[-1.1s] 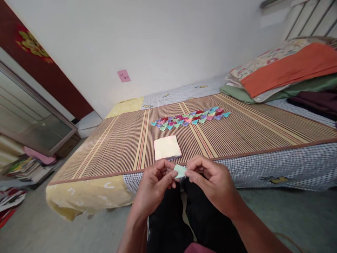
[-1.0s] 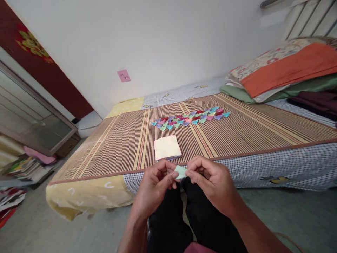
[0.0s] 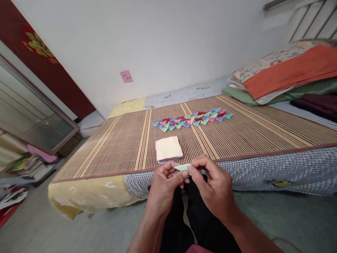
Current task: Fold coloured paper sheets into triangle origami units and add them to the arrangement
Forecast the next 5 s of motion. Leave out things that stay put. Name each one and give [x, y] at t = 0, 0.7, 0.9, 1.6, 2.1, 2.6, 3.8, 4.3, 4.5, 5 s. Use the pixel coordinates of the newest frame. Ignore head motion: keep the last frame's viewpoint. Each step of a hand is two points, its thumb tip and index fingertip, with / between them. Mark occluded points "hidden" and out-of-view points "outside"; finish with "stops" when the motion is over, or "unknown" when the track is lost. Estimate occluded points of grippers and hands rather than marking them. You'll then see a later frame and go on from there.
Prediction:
light green folded origami paper: [183, 167] [190, 170] [191, 171] [191, 177] [178, 164] [180, 162] [185, 168] [184, 169] [185, 168] [191, 166]
left hand: [192, 171]/[185, 171] [186, 168]/[181, 163] [187, 169]/[184, 169] [187, 170]/[186, 170] [172, 160]/[170, 160] [174, 160]/[173, 160] [180, 164]/[178, 171] [182, 164]/[179, 171] [183, 165]/[179, 170] [186, 165]/[184, 172]
right hand: [191, 166]/[192, 171] [194, 164]/[194, 171] [194, 165]/[195, 170] [191, 166]/[189, 172] [187, 171]/[188, 171] [188, 168]/[191, 173] [186, 169]/[187, 178] [190, 167]/[195, 182] [190, 166]/[198, 183] [188, 166]/[193, 179]

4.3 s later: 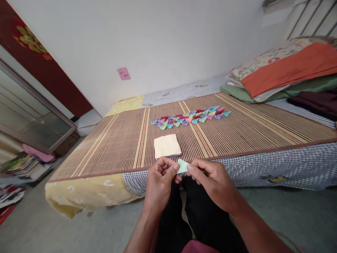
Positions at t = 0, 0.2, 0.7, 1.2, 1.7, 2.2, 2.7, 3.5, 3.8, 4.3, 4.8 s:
left hand: [179, 162]/[177, 169] [181, 162]/[177, 168] [184, 162]/[182, 169] [182, 162]/[180, 171] [180, 162]/[182, 173] [176, 160]/[177, 172] [177, 161]/[175, 173] [180, 163]/[182, 172] [180, 162]/[180, 174] [182, 164]/[182, 170] [186, 162]/[193, 164]
right hand: [187, 165]/[193, 180] [188, 164]/[195, 180] [186, 164]/[191, 176] [188, 162]/[195, 176] [190, 161]/[195, 177] [187, 165]/[193, 178] [184, 168]/[187, 179] [187, 167]/[200, 179] [189, 162]/[195, 177] [188, 167]/[187, 168] [192, 163]/[180, 161]

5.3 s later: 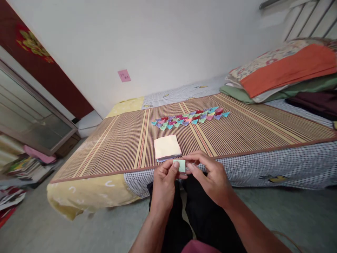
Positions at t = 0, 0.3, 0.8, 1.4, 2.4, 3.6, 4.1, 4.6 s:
light green folded origami paper: [181, 166] [181, 165] [179, 168] [188, 164] [188, 166] [184, 172] [184, 175] [185, 176]
left hand: [181, 161]/[186, 161] [189, 165]/[187, 157] [190, 170]/[182, 153] [191, 167]/[192, 177] [188, 168]/[188, 180] [184, 167]/[183, 174] [182, 170]/[185, 177] [183, 170]/[185, 180]
right hand: [190, 164]/[183, 161] [188, 161]/[188, 169] [182, 164]/[179, 164] [188, 154]/[188, 160] [187, 159]/[188, 164] [185, 164]/[179, 166] [183, 167]/[183, 171] [182, 165]/[185, 172]

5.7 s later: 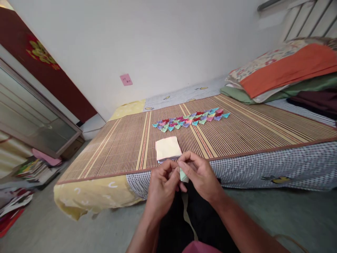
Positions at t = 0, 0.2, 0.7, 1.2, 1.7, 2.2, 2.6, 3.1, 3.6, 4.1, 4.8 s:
light green folded origami paper: [183, 175] [182, 176] [180, 170] [187, 171] [180, 165] [172, 137] [171, 129] [165, 130] stops
left hand: [183, 166]/[182, 175] [182, 164]/[180, 175] [181, 168]/[175, 167] [193, 179]/[187, 184] [188, 172]/[180, 179] [170, 135]/[175, 146] [170, 126]/[167, 131] [163, 131]/[164, 129] [163, 129]/[164, 129] stops
right hand: [178, 162]/[180, 166] [176, 162]/[177, 166] [181, 161]/[185, 170] [186, 161]/[188, 171] [179, 166]/[182, 172] [170, 131]/[175, 140] [168, 124]/[171, 130] [167, 132]/[166, 130] [167, 130]/[166, 130] stops

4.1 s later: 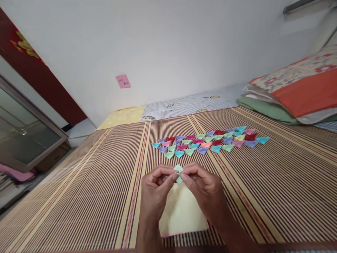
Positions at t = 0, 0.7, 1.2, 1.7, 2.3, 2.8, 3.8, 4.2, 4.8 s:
left hand: [178, 174]/[177, 175] [178, 172]/[176, 174] [180, 169]/[175, 172] [177, 169]/[172, 171] [176, 167]/[173, 170] [177, 168]/[173, 170] [179, 173]/[175, 175] [179, 171]/[174, 173] [177, 171]/[176, 175]
right hand: [182, 174]/[182, 178] [182, 171]/[183, 174] [182, 169]/[184, 173] [180, 169]/[180, 169] [179, 167]/[180, 174] [181, 166]/[183, 174] [180, 172]/[181, 175] [179, 174]/[183, 180] [179, 173]/[184, 181]

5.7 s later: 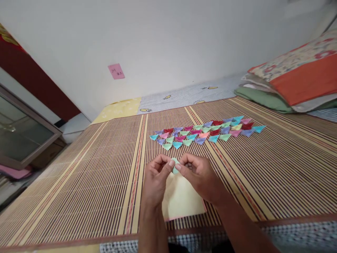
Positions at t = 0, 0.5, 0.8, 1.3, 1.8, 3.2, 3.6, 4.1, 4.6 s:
left hand: [174, 160]/[173, 165] [171, 157]/[170, 163] [172, 155]/[172, 157] [168, 158]/[172, 163] [179, 167]/[178, 161] [174, 160]/[171, 164] [173, 159]/[170, 163] [176, 160]/[170, 154] [177, 162]/[171, 161]
right hand: [176, 164]/[182, 172] [176, 163]/[179, 169] [181, 160]/[182, 163] [180, 161]/[177, 158] [182, 157]/[183, 157] [176, 160]/[177, 163] [176, 161]/[178, 163] [177, 160]/[181, 161] [178, 158]/[179, 163]

